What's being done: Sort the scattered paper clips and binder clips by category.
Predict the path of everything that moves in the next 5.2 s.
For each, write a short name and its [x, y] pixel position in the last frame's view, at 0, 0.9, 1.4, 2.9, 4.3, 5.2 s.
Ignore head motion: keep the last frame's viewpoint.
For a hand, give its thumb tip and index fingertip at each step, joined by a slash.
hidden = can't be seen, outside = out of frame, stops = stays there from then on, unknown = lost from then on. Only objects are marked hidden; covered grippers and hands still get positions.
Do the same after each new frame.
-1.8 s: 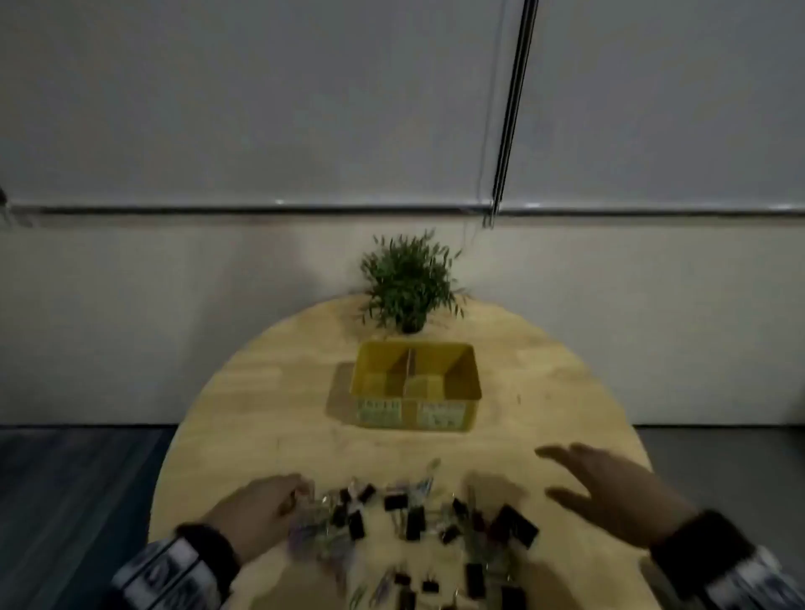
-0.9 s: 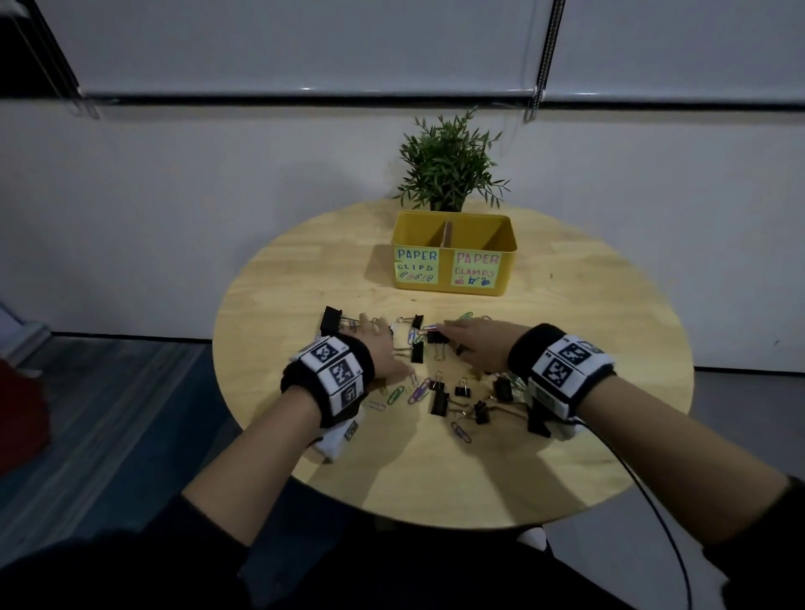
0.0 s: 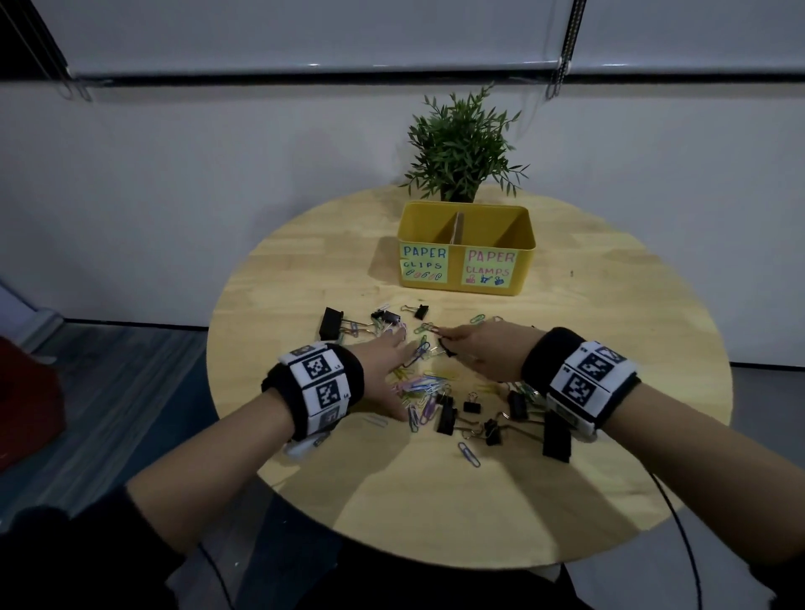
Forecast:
large black binder clip: [573, 368] [573, 368] [573, 368] [573, 368] [564, 348] [566, 337]
bunch of colored paper clips: [425, 381] [410, 358] [441, 270] hidden hidden hidden
left hand: [408, 415]/[414, 337] [400, 371]/[388, 365] [393, 360]/[389, 351] [505, 383]/[519, 340] [468, 421]/[478, 389] [441, 336]/[463, 308]
right hand: [461, 353]/[441, 343] [418, 384]/[412, 351] [442, 281]/[441, 279] [563, 340]/[549, 311] [573, 363]/[557, 342] [514, 326]/[511, 326]

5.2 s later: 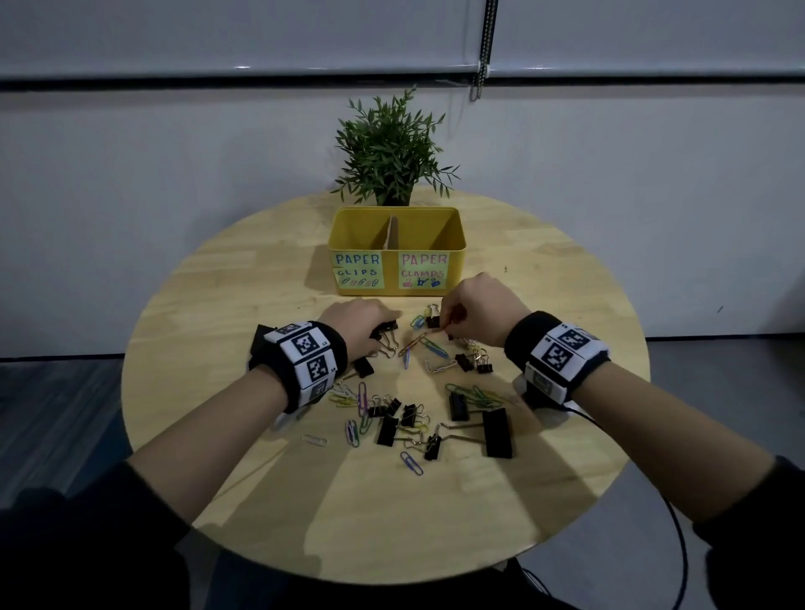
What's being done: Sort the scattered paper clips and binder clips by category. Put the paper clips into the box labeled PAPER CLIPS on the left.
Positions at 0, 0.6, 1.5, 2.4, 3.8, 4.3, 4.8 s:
pink linked paper clips: [517, 398] [517, 398] [517, 398] hidden [385, 292] hidden hidden
left hand: [379, 344]/[400, 313] [426, 363]/[424, 336] [430, 362]/[430, 360] [360, 213]/[355, 207] [324, 346]/[352, 329] [336, 416]/[349, 364] [374, 385]/[357, 323]
right hand: [449, 327]/[446, 327] [487, 293]/[483, 298] [523, 363]/[539, 353] [450, 377]/[470, 387] [394, 276]/[385, 275] [357, 222]/[358, 223] [418, 360]/[397, 371]

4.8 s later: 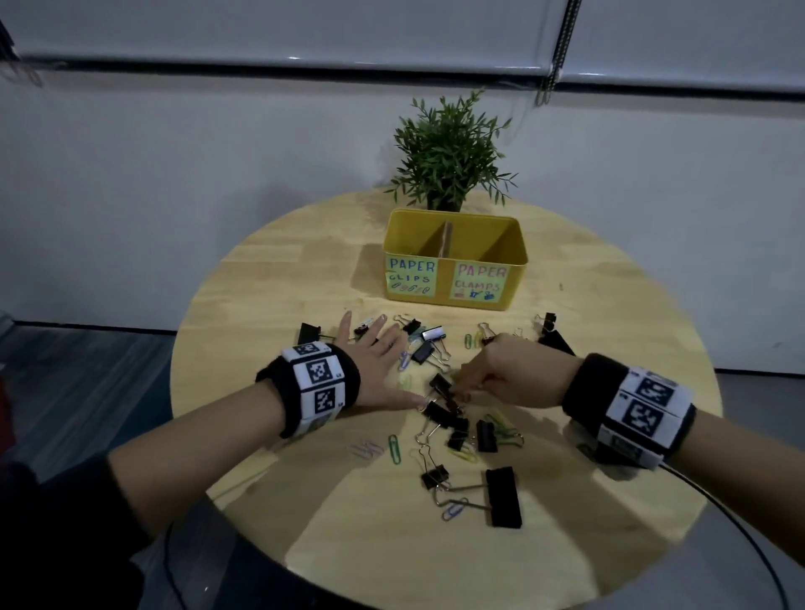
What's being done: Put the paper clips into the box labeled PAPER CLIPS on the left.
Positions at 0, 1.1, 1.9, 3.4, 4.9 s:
left hand: [424, 400]/[407, 331] [464, 407]/[474, 362] [503, 454]/[518, 408] [445, 483]/[450, 410] [444, 435]/[431, 376]
right hand: [473, 380]/[448, 388] [553, 396]/[512, 367] [632, 447]/[565, 413] [539, 432]/[497, 404] [506, 421]/[476, 382]

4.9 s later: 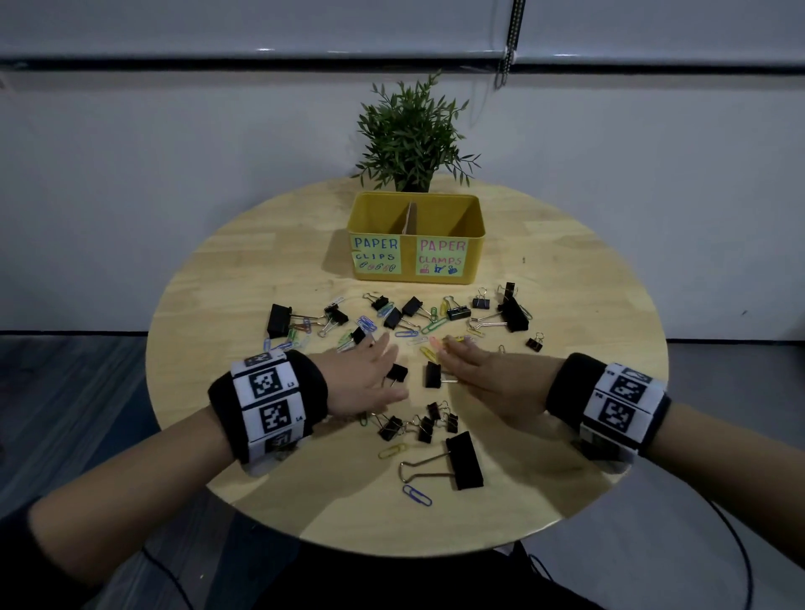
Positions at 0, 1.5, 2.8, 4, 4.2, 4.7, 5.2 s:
small bunch of colored paper clips: hidden [430, 352] [417, 332] [340, 168] hidden hidden hidden
few yellow and green paper clips: hidden [439, 333] [432, 337] [392, 180] hidden hidden hidden
left hand: [404, 394]/[395, 345] [406, 366]/[421, 334] [423, 355]/[414, 340] [334, 183]/[332, 182] [363, 189]/[366, 193] [362, 312]/[375, 305] [370, 344]/[363, 303]
right hand: [466, 381]/[439, 349] [488, 374]/[460, 343] [437, 356]/[432, 332] [394, 192]/[396, 193] [405, 206]/[401, 208] [441, 343]/[409, 329] [434, 335]/[401, 310]

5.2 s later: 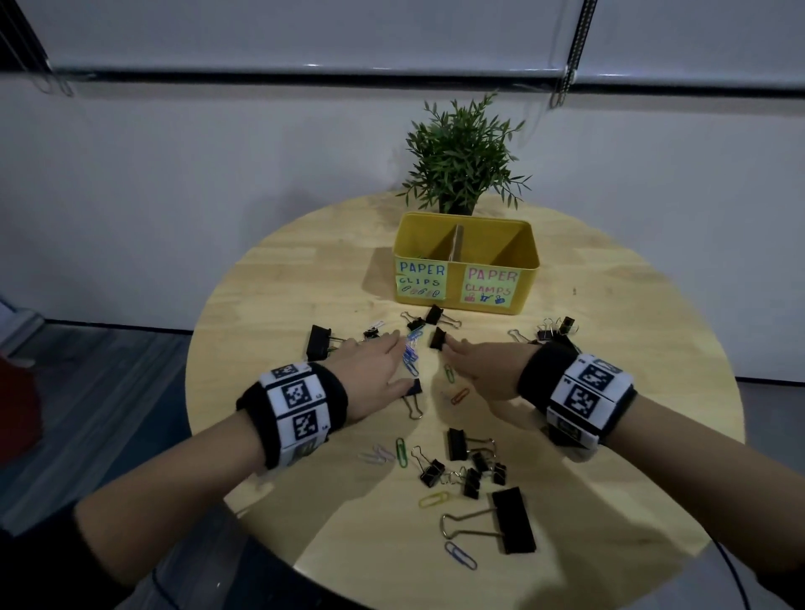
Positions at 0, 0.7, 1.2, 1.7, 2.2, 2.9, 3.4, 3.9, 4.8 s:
large black binder clip: [320, 342] [320, 342] [320, 342] [320, 342] [320, 342] [320, 342] [319, 338] [290, 317] [318, 316]
medium black binder clip: [438, 338] [480, 330] stops
bunch of mostly blue paper clips: [411, 358] [451, 382] [458, 402] stops
left hand: [413, 379]/[406, 332] [446, 451]/[417, 380] [449, 404]/[431, 351] [455, 398]/[422, 343] [439, 435]/[392, 368] [397, 434]/[356, 374] [333, 361]/[311, 327] [294, 313]/[285, 309] [341, 329]/[315, 310]
right hand: [481, 372]/[444, 341] [502, 378]/[449, 350] [509, 402]/[460, 379] [548, 389]/[506, 353] [525, 416]/[475, 375] [442, 369]/[393, 340] [410, 345]/[372, 324] [338, 406]/[331, 362] [377, 396]/[366, 353]

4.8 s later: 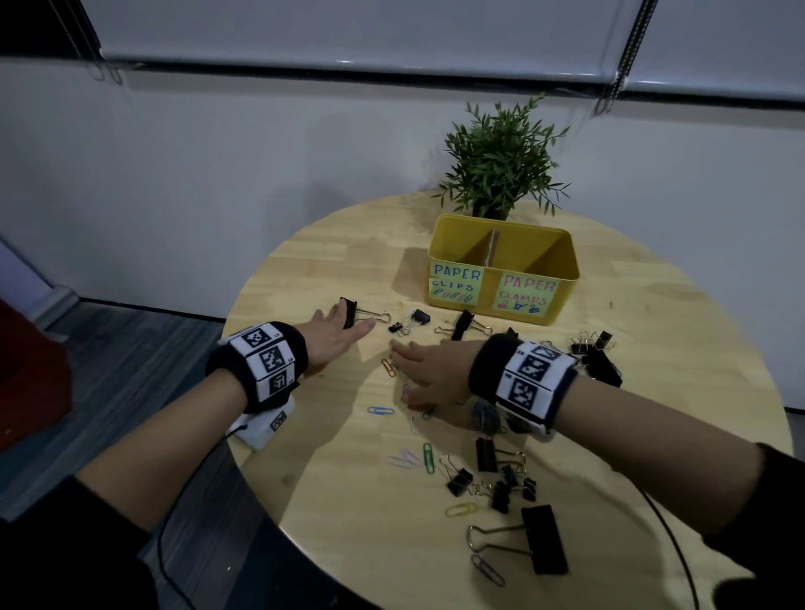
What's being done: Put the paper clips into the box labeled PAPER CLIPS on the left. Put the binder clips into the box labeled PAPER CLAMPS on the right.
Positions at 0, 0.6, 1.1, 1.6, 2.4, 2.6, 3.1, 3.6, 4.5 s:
small black binder clip: hidden [470, 366] [469, 354] [505, 357] [508, 358] [509, 356] stops
bunch of green and blue paper clips: hidden [443, 405] [443, 405] [443, 405] [443, 405] [445, 407] [442, 408] [442, 392] [458, 259]
bunch of mostly blue paper clips: [485, 418] [485, 416] [472, 408] [472, 408] [472, 408] [472, 408] [456, 398] [483, 372] hidden
left hand: [372, 327]/[345, 306] [405, 433]/[403, 368] [431, 422]/[436, 356] [437, 420]/[449, 358] [436, 420]/[447, 372] [435, 424]/[444, 377] [439, 411]/[433, 395] [434, 393]/[433, 389] [457, 230]/[451, 216]
right hand: [405, 398]/[395, 354] [505, 438]/[499, 398] [484, 366]/[459, 359] [498, 366]/[495, 358] [519, 357]/[508, 355] [489, 388]/[491, 372] [450, 410]/[455, 391] [474, 385]/[481, 379] [532, 232]/[518, 228]

